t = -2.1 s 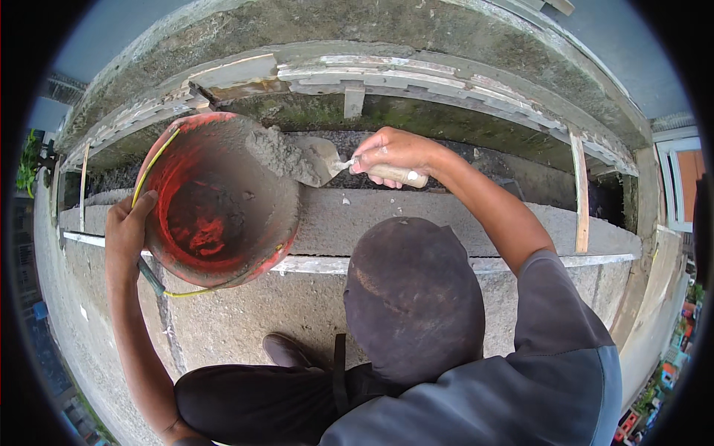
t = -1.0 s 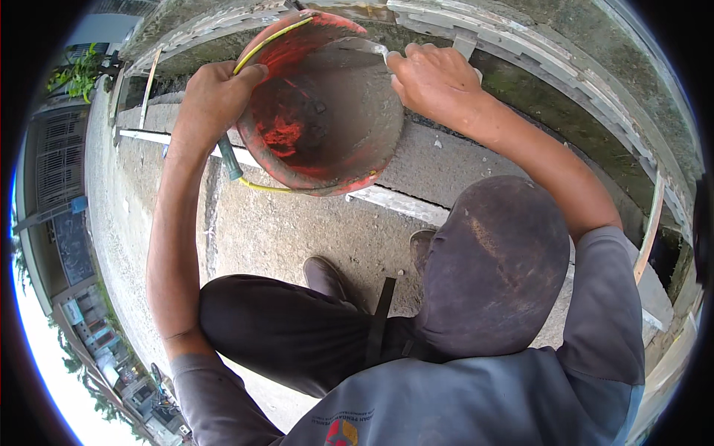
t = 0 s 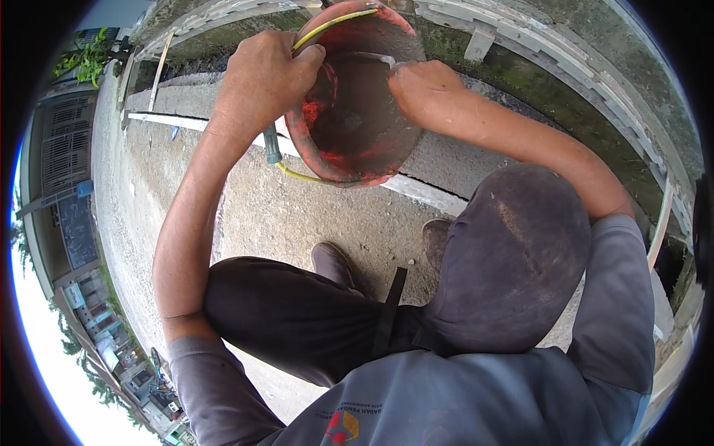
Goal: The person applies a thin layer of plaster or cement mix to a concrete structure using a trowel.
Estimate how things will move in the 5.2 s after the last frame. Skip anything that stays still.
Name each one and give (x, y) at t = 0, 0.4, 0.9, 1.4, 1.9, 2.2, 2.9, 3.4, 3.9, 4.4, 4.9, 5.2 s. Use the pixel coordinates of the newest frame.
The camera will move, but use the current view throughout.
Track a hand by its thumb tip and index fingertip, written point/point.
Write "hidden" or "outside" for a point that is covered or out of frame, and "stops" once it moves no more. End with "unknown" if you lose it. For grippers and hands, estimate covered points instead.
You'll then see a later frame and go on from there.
red plastic bucket: (351, 98) (344, 101) (362, 104) (365, 103) (348, 84) (340, 71) (334, 77) (324, 96) (334, 91) (353, 100) (355, 94) (305, 99)
wooden-handled metal trowel: (383, 59) (369, 108) (384, 82) (380, 131) (416, 114) (561, 60) (461, 20) (353, 93) (372, 67) (376, 54) (374, 132) (393, 120)
left hand: (318, 46)/(292, 61) (311, 51)/(287, 62) (344, 35)/(310, 47) (337, 55)/(314, 65) (283, 38)/(267, 58) (258, 36)/(250, 59) (278, 25)/(261, 53) (285, 40)/(276, 44) (291, 24)/(281, 36) (330, 31)/(310, 39) (316, 51)/(295, 62) (216, 100)/(218, 116)
right hand: (406, 100)/(410, 103) (406, 123)/(396, 108) (404, 103)/(414, 99) (398, 136)/(408, 140) (444, 125)/(447, 130) (577, 77)/(578, 87) (504, 54)/(504, 42) (392, 103)/(387, 93) (407, 95)/(407, 89) (403, 82)/(405, 80) (388, 140)/(394, 145) (424, 130)/(424, 135)

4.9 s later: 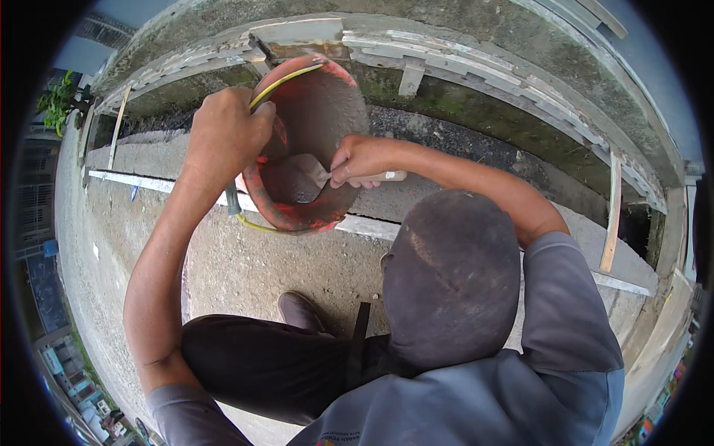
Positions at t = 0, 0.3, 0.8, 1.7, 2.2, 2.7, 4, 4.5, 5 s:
red plastic bucket: (301, 143) (256, 151) (177, 246) (181, 238) stops
wooden-handled metal trowel: (321, 177) (337, 162) (500, 32) (507, 48) (524, 62) (495, 45) (532, 60) (542, 80) (560, 104)
left hand: (263, 105)/(246, 116) (177, 155)/(179, 172) (152, 288)/(159, 282) (128, 222)/(121, 233) (175, 151)/(168, 154) (278, 164)/(255, 137) (322, 173)/(286, 146) (325, 170)/(292, 147) (315, 170)/(287, 147)
right hand: (335, 183)/(342, 186) (366, 167)/(367, 172) (514, 51)/(521, 52) (512, 63)/(517, 65) (532, 84)/(534, 77) (512, 65)/(512, 60) (536, 81)/(540, 82) (550, 76)/(559, 85) (565, 107)/(566, 115)

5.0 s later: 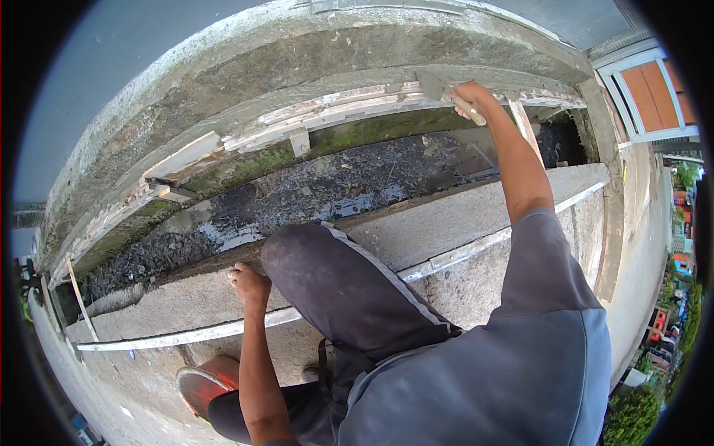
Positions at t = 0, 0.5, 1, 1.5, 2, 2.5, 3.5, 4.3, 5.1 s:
wooden-handled metal trowel: (444, 91) (436, 88) (421, 97) (423, 78) (412, 74) (243, 99) (219, 111) (254, 110) (353, 86)
right hand: (450, 92)/(454, 98) (441, 90)/(443, 96) (424, 101)/(431, 107) (434, 93)/(435, 96) (426, 92)/(427, 92) (266, 112)/(269, 108) (238, 109)/(239, 109) (260, 97)/(271, 98) (360, 82)/(369, 84)

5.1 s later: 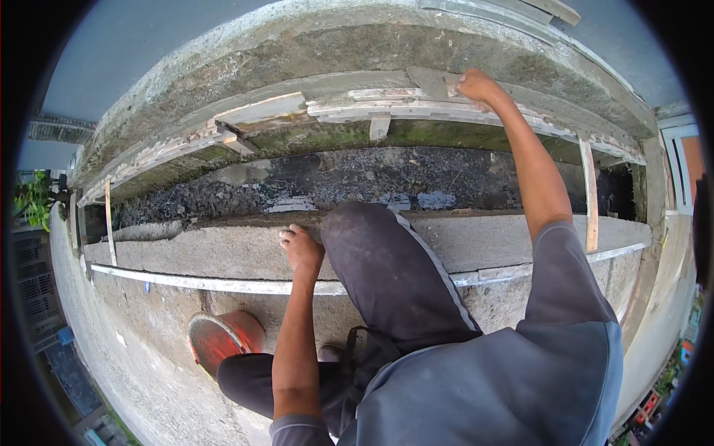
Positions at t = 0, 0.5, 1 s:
wooden-handled metal trowel: (443, 86) (469, 92) (522, 110)
right hand: (451, 84)/(458, 88) (468, 93)/(476, 97) (527, 125)/(532, 124)

